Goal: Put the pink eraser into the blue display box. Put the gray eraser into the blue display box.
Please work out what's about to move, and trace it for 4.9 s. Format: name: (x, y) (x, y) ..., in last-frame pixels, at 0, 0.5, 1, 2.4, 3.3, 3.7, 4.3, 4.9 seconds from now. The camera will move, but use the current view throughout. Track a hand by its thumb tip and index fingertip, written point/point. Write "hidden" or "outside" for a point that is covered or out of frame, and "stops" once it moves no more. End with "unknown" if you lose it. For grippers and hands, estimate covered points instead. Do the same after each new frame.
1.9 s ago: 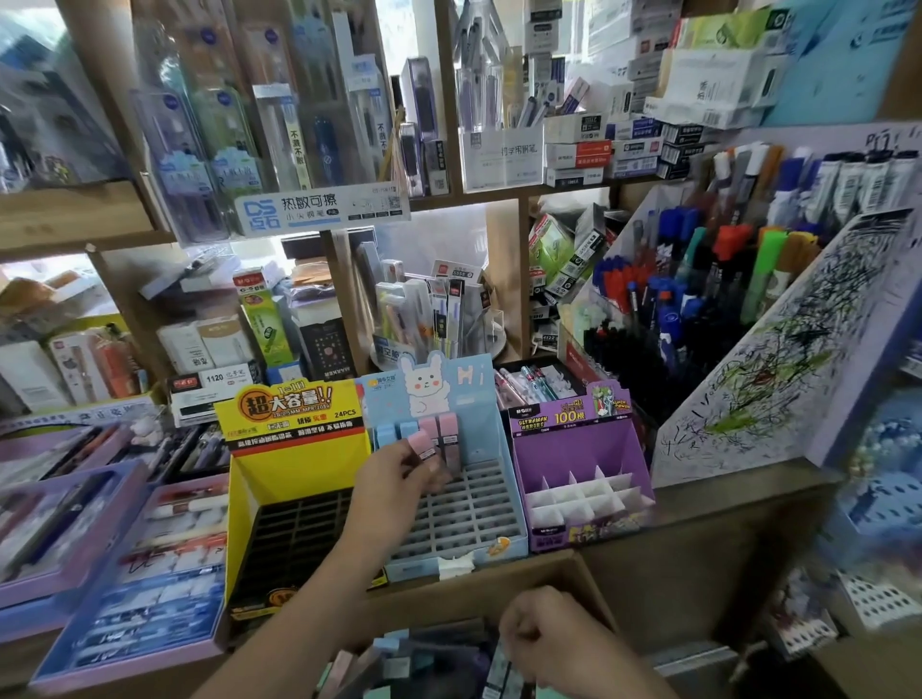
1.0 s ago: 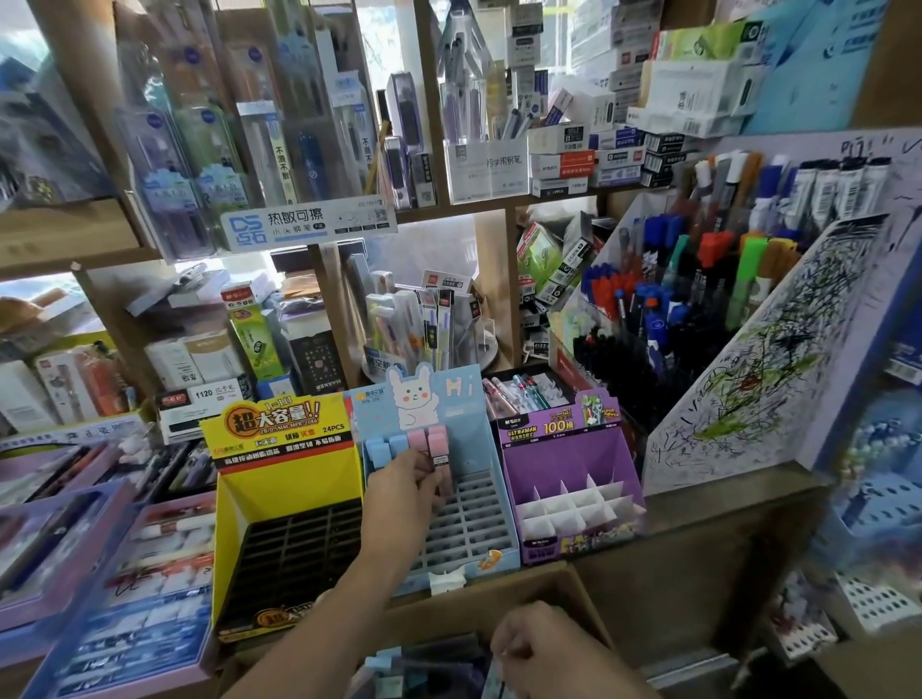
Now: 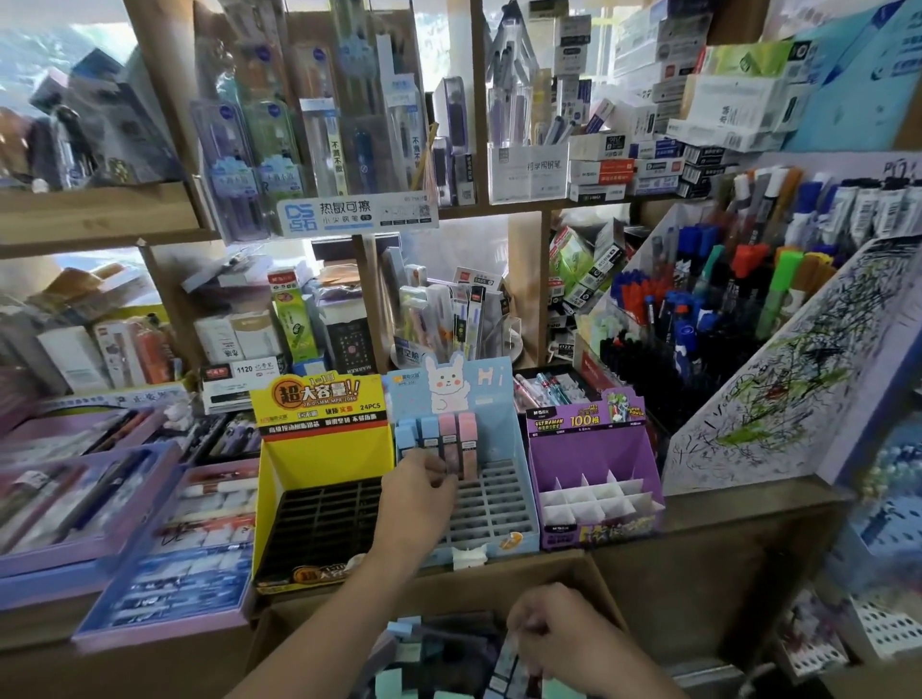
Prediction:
pink-capped gray case: hidden hidden hidden outside (386, 675) (384, 682) (384, 676) (372, 650)
green-capped gray case: hidden hidden hidden hidden (370, 662) (367, 670) (364, 660) (355, 628)
blue-capped gray case: hidden (441, 637) (427, 629) (433, 637) (434, 640) (432, 646) (423, 635) (380, 649)
left hand: (451, 472)/(446, 466) (408, 662)/(403, 644) outside/(380, 668) (381, 675)/(381, 659) (401, 671)/(405, 668) (398, 678)/(404, 676) (408, 648)/(416, 656) (397, 627)/(398, 628)
right hand: (516, 638)/(512, 638) (481, 670)/(474, 658) outside/(425, 640) (452, 650)/(444, 597) (467, 640)/(454, 640) (456, 653)/(447, 614) (434, 678)/(439, 652) (433, 622)/(429, 623)

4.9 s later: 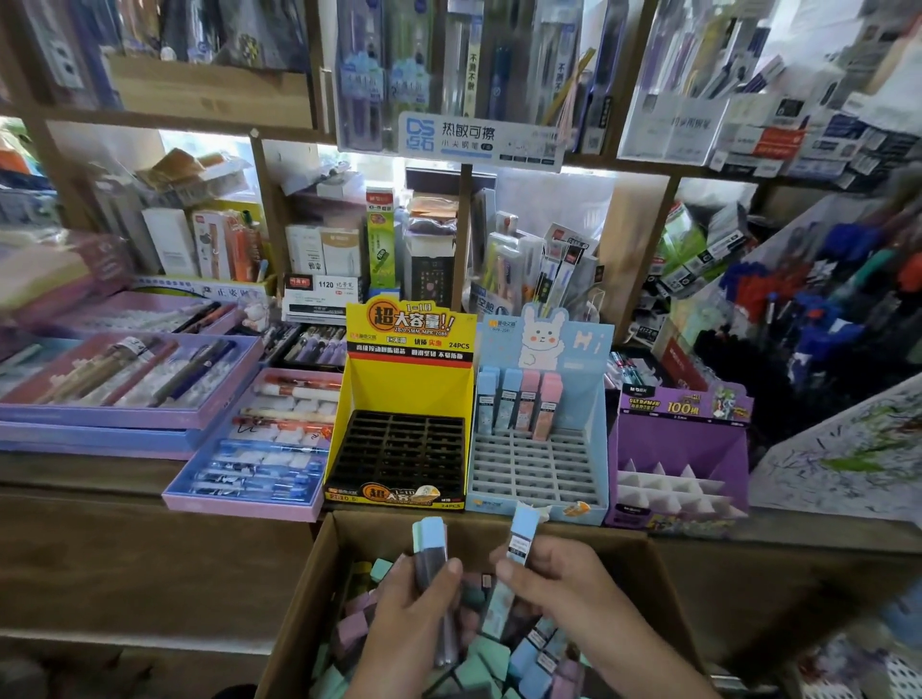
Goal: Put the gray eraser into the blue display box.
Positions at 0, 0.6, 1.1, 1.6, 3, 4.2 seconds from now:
pink-capped gray case: (431, 576) (425, 550) (422, 538) (418, 536) (421, 524) (424, 555)
green-capped gray case: (418, 552) (411, 544) (406, 537) (400, 537) (405, 528) (404, 530)
blue-capped slim case: (510, 569) (534, 430) (527, 416) (506, 400) stops
blue-capped gray case: (436, 576) (442, 567) (439, 561) (434, 558) (437, 555) (520, 406)
left hand: (459, 562)/(457, 562) (445, 543)/(456, 558) (440, 534)/(452, 542) (441, 531)/(448, 539) (432, 530)/(454, 539) (433, 547)/(452, 550)
right hand: (496, 566)/(490, 566) (542, 405)/(541, 413) (536, 390)/(532, 391) (526, 380)/(521, 374) (494, 441)/(488, 444) (541, 390)/(541, 383)

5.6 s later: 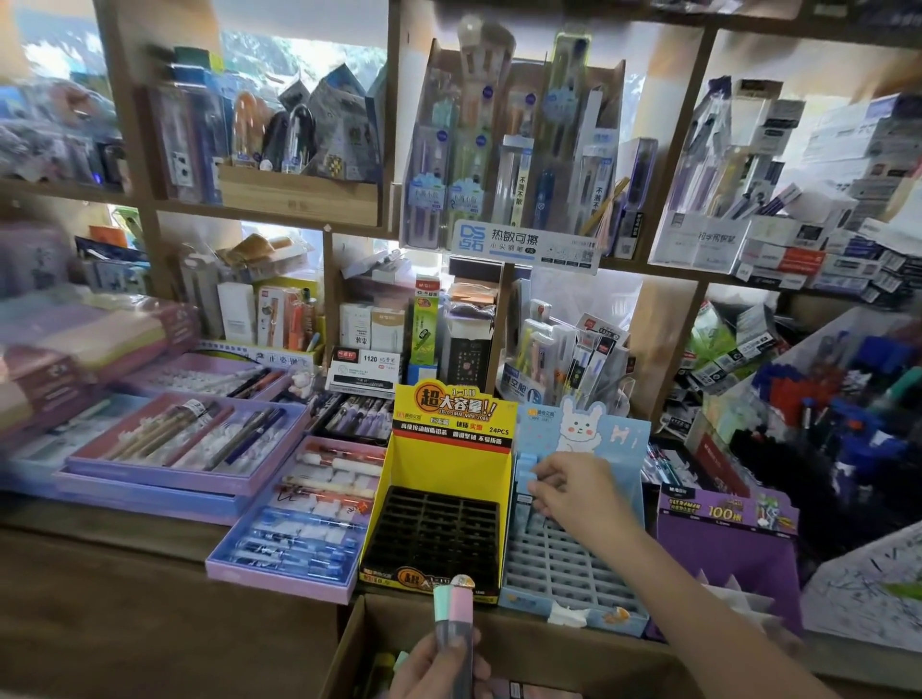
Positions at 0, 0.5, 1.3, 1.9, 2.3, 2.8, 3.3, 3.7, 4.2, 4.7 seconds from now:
pink-capped gray case: (461, 627) (470, 628) (486, 629) (501, 620) (582, 505) (568, 501) (562, 499) stops
green-capped gray case: (441, 620) (444, 619) (448, 618) (446, 629) (451, 637) (451, 648) (455, 653) (461, 647) (500, 620) (579, 537)

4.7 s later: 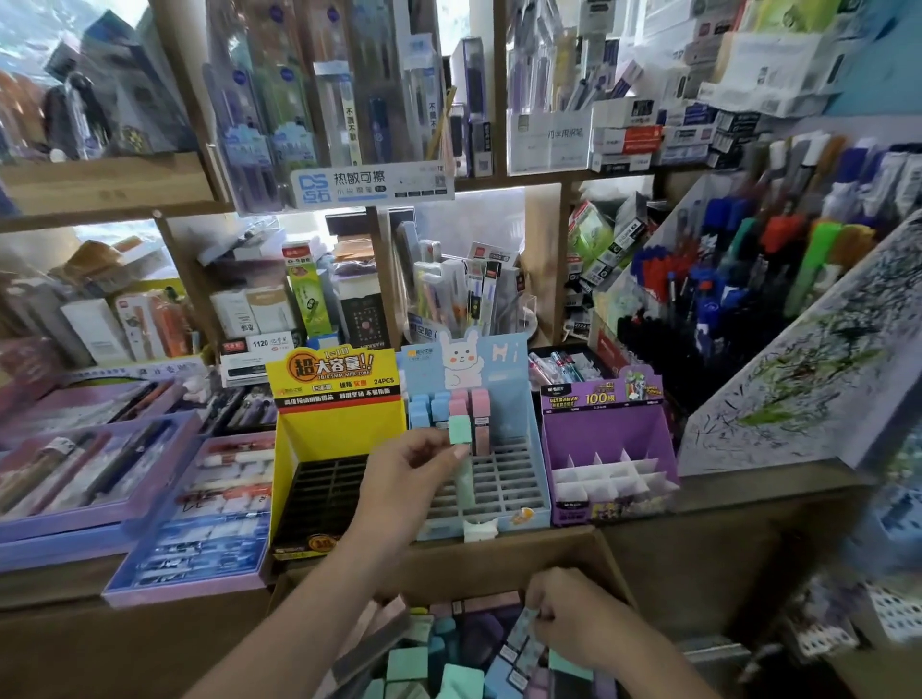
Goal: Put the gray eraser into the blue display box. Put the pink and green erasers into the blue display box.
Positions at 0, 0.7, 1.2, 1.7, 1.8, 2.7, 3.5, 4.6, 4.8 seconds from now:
green-capped gray case: (462, 458) (514, 411) stops
pink patterned case: hidden hidden hidden hidden hidden outside outside (443, 591) (463, 546)
green-capped gray case: hidden hidden hidden hidden hidden hidden hidden (399, 619) (377, 617)
left hand: (464, 449)/(469, 455) (509, 408)/(510, 411) (507, 404)/(505, 411) (498, 407)/(501, 415) (497, 411)/(497, 415) (398, 592)/(400, 576) outside (406, 601)/(426, 596) (384, 590)/(404, 602)
right hand: (529, 621)/(529, 616) (528, 615)/(523, 603) (524, 613)/(521, 601) (524, 614)/(520, 604) (524, 614)/(521, 602) (508, 619)/(497, 607) outside (450, 607)/(446, 608) (468, 545)/(456, 553)

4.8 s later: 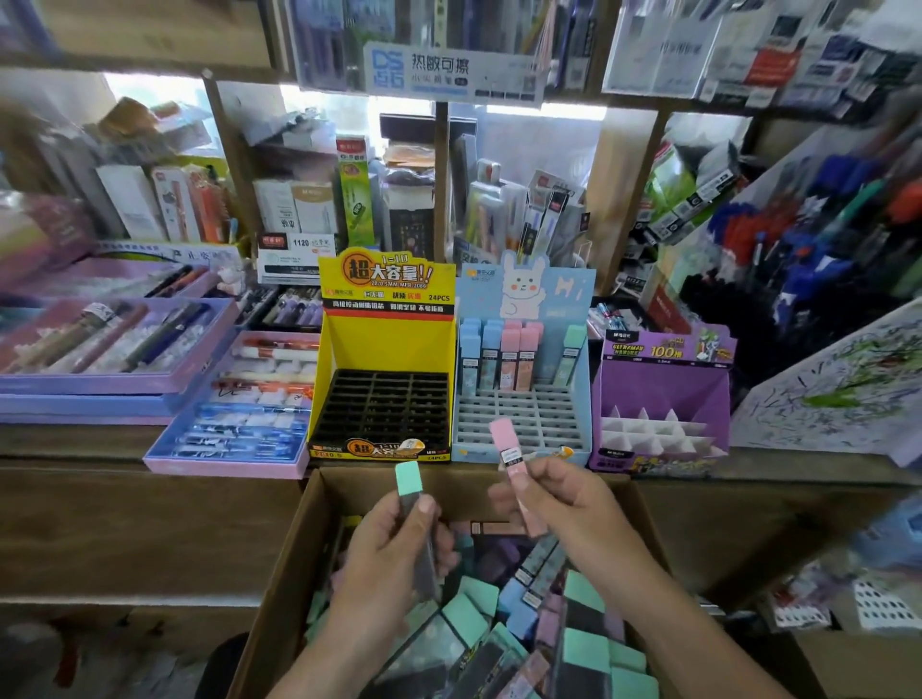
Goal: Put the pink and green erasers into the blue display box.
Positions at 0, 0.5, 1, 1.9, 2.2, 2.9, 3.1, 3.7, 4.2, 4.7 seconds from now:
pink patterned case: (516, 473) (523, 380) (516, 362) (509, 366) stops
green-capped gray case: (416, 525) (402, 511) (398, 515) (412, 508) (431, 502) (551, 367) (556, 352) (550, 354) stops
left hand: (426, 501)/(443, 515) (404, 492)/(434, 506) (402, 496)/(428, 506) (412, 501)/(428, 497) (443, 520)/(440, 504) (435, 546)/(433, 544) (432, 546)/(430, 543) (432, 542)/(430, 541) (435, 539)/(431, 539) (432, 580)/(431, 568)
right hand: (515, 474)/(500, 479) (521, 379)/(527, 387) (522, 364)/(517, 367) (498, 394)/(497, 397) (444, 457)/(439, 459) (560, 345)/(559, 344) (566, 327)/(564, 322) (559, 329)/(559, 327) (553, 332)/(553, 331) (507, 453)/(496, 447)

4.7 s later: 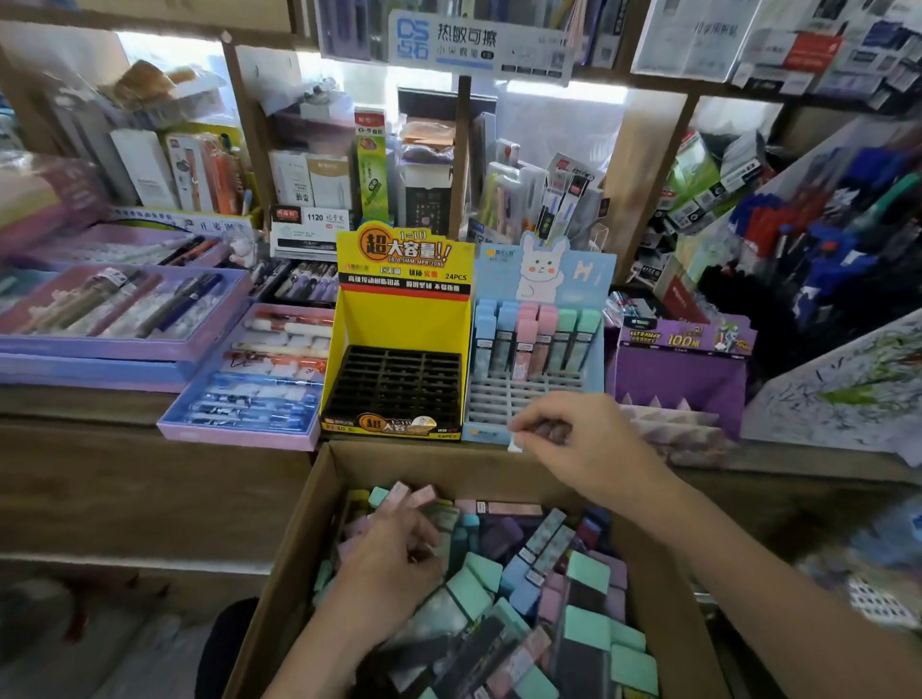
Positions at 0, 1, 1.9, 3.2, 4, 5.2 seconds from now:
pink patterned case: (516, 663) (481, 684) (485, 659) (452, 596) (423, 577) (399, 482)
green-capped slim case: hidden outside hidden (415, 560) (397, 527) (384, 490)
blue patterned case: (533, 548) (533, 548) (533, 548) (517, 560) (505, 506) (512, 426)
blue patterned case: (542, 569) (542, 569) (542, 569) (528, 574) (497, 526) (409, 546)
left hand: (440, 554)/(440, 544) (464, 682)/(474, 634) (487, 688)/(471, 668) (458, 583)/(452, 572) (427, 535)/(437, 556) (418, 484)/(448, 499)
right hand: (521, 434)/(510, 427) (502, 674)/(466, 601) (489, 671)/(482, 644) (533, 580)/(512, 546) (502, 544)/(502, 523) (515, 398)/(507, 395)

